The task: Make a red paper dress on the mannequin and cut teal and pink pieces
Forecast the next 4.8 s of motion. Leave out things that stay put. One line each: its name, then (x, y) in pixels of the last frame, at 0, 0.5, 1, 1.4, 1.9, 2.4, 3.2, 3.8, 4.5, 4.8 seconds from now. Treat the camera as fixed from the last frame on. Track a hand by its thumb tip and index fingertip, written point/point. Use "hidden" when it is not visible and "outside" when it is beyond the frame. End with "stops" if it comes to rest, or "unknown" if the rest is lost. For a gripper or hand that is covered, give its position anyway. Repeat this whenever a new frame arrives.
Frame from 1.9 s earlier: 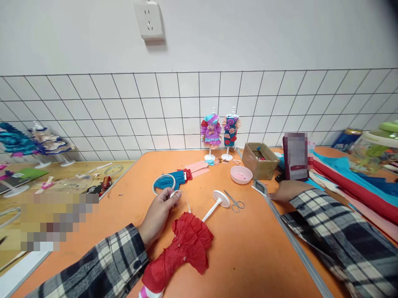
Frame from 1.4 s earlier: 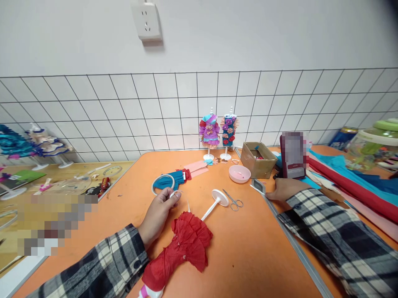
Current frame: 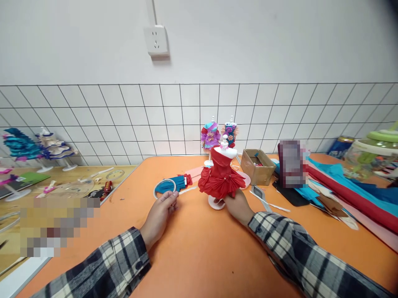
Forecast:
mannequin in red paper dress: (221, 175) (214, 165) stops
long white tape strip: (187, 190) (181, 189) (185, 191) (208, 229) (209, 225) (260, 203) (214, 220) (207, 215) (206, 215) (205, 212)
left hand: (178, 193)/(174, 202) (175, 192)/(172, 202) (178, 199)/(177, 205) (195, 232)/(187, 234) (205, 230)/(203, 235) (200, 225)/(203, 227) (208, 223)/(209, 225) (206, 216)/(200, 221) (203, 214)/(198, 218) (202, 211)/(198, 216)
right hand: (219, 194)/(217, 199) (214, 183)/(214, 187) (225, 190)/(219, 187) (207, 216)/(199, 219) (214, 225)/(212, 228) (266, 204)/(275, 210) (226, 223)/(225, 220) (209, 203)/(206, 196) (216, 213)/(207, 212) (214, 214)/(208, 214)

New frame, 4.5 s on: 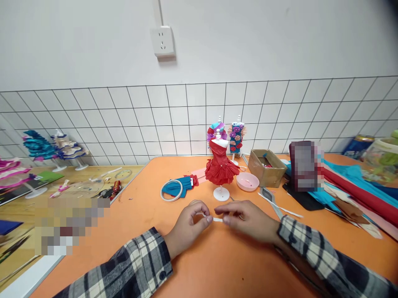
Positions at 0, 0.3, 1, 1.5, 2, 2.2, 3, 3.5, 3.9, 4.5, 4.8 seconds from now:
long white tape strip: (218, 219) (216, 216) (226, 227) (216, 228) (202, 222) (227, 217) (252, 196) (272, 206) (284, 206) stops
left hand: (212, 216)/(207, 221) (210, 213)/(206, 218) (214, 226)/(214, 228) (212, 231)/(212, 235) (205, 210)/(212, 213) (218, 235)/(225, 211) (212, 240)/(222, 214) (217, 247)/(227, 220) (222, 243)/(229, 222) (218, 219)/(222, 235) (209, 211)/(215, 224)
right hand: (225, 216)/(216, 215) (223, 217)/(217, 216) (220, 223)/(221, 232) (221, 227)/(218, 230) (233, 222)/(224, 216) (247, 199)/(251, 178) (258, 193)/(257, 175) (274, 204)/(272, 186) unknown

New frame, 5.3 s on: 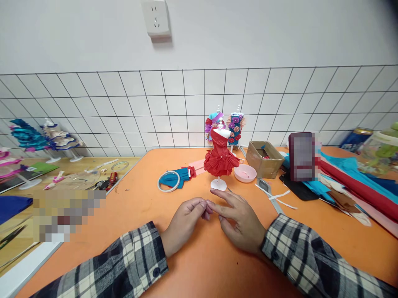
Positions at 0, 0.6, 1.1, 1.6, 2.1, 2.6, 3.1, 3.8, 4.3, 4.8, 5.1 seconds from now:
short white tape strip: hidden (207, 205) (208, 207) (202, 202) (211, 215) (213, 215) (206, 208) (207, 215) (201, 210) (206, 215) (209, 215)
left hand: (207, 202)/(210, 215) (207, 203)/(212, 217) (202, 199)/(202, 212) (201, 200)/(200, 212) (209, 211)/(208, 223) (212, 206)/(209, 210) (202, 198)/(198, 209) (215, 216)/(213, 219) (214, 212)/(214, 215) (206, 200)/(222, 209) (203, 197)/(225, 206)
right hand: (225, 215)/(206, 204) (226, 217)/(206, 205) (213, 224)/(204, 200) (221, 208)/(212, 203) (217, 213)/(215, 215) (220, 212)/(217, 214) (221, 213)/(218, 216) (220, 212)/(218, 215) (227, 200)/(220, 197) (217, 232)/(209, 223) (215, 224)/(215, 227)

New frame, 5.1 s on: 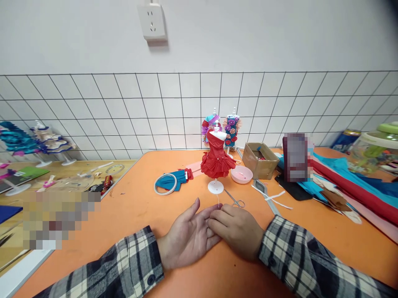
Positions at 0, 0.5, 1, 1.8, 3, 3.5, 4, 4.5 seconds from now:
short white tape strip: (207, 217) (212, 216) (209, 209) (221, 196) hidden hidden hidden hidden
red crepe paper piece: hidden hidden hidden hidden hidden hidden (187, 177) (183, 193)
stack of teal paper pieces: (172, 180) (172, 180) (172, 180) (172, 180) (172, 180) (175, 179) (176, 185) (172, 192)
stack of red paper pieces: (188, 174) (188, 174) (188, 174) (188, 174) (188, 174) (188, 174) (182, 177) (178, 185)
left hand: (201, 199)/(223, 208) (197, 196)/(216, 201) (196, 196)/(212, 199) (206, 207)/(204, 193) (201, 199)/(204, 192) (175, 191)/(163, 162) (175, 189)/(167, 164) (183, 200)/(177, 169)
right hand: (213, 226)/(213, 229) (220, 222)/(211, 213) (240, 197)/(230, 193) (229, 196)/(229, 202) (267, 158)/(260, 152) (193, 202)/(187, 184) (192, 189)/(185, 182) (188, 189)/(190, 188)

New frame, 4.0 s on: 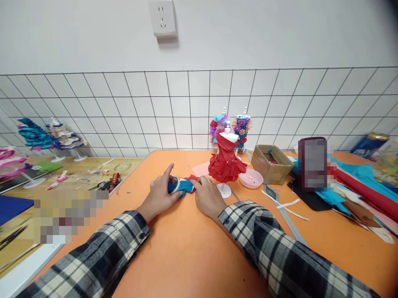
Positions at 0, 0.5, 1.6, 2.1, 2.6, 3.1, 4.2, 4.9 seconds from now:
mannequin in red paper dress: (226, 161) (226, 161) (226, 161) (226, 161) (232, 169) (231, 169) (236, 165) (236, 166)
red crepe paper piece: (193, 179) (189, 195) (188, 213) (189, 208) (196, 210) (199, 208) (197, 209) hidden
white tape roll: (171, 185) hidden (161, 184) stops
stack of teal paper pieces: (182, 186) (178, 194) (172, 186) (167, 183) stops
stack of red paper pieces: (188, 179) (184, 187) stops
left hand: (180, 191)/(173, 165) (189, 203)/(184, 170) (182, 192)/(177, 167) (189, 225)/(203, 203) (189, 224)/(205, 204) (190, 219)/(205, 200) (192, 223)/(208, 203) (210, 221)/(225, 206)
right hand: (198, 192)/(191, 183) (194, 192)/(195, 190) (199, 226)/(195, 226) (221, 213)/(219, 202) (232, 208)/(225, 203) (232, 209)/(223, 201) (234, 203)/(231, 201) (233, 193)/(235, 185)

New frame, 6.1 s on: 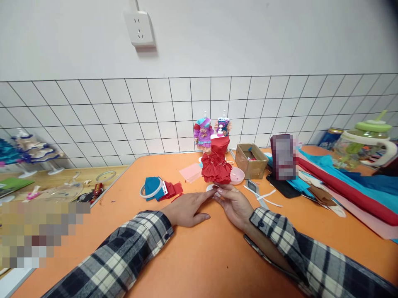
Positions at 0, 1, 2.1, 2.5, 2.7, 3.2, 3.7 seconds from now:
mannequin in red paper dress: (217, 164) (216, 164) (204, 169) stops
red crepe paper piece: hidden hidden (191, 206) (191, 204) (191, 209) (183, 199) (185, 203)
left hand: (208, 218)/(215, 192) (208, 219)/(216, 193) (200, 212)/(204, 196) (199, 205)/(201, 205) (198, 209)/(199, 212) (201, 209)/(201, 217) (186, 205)/(183, 205)
right hand: (217, 190)/(217, 184) (216, 194)/(213, 182) (215, 206)/(206, 196) (207, 209)/(203, 197) (211, 203)/(203, 195) (205, 209)/(200, 210) (211, 206)/(206, 206)

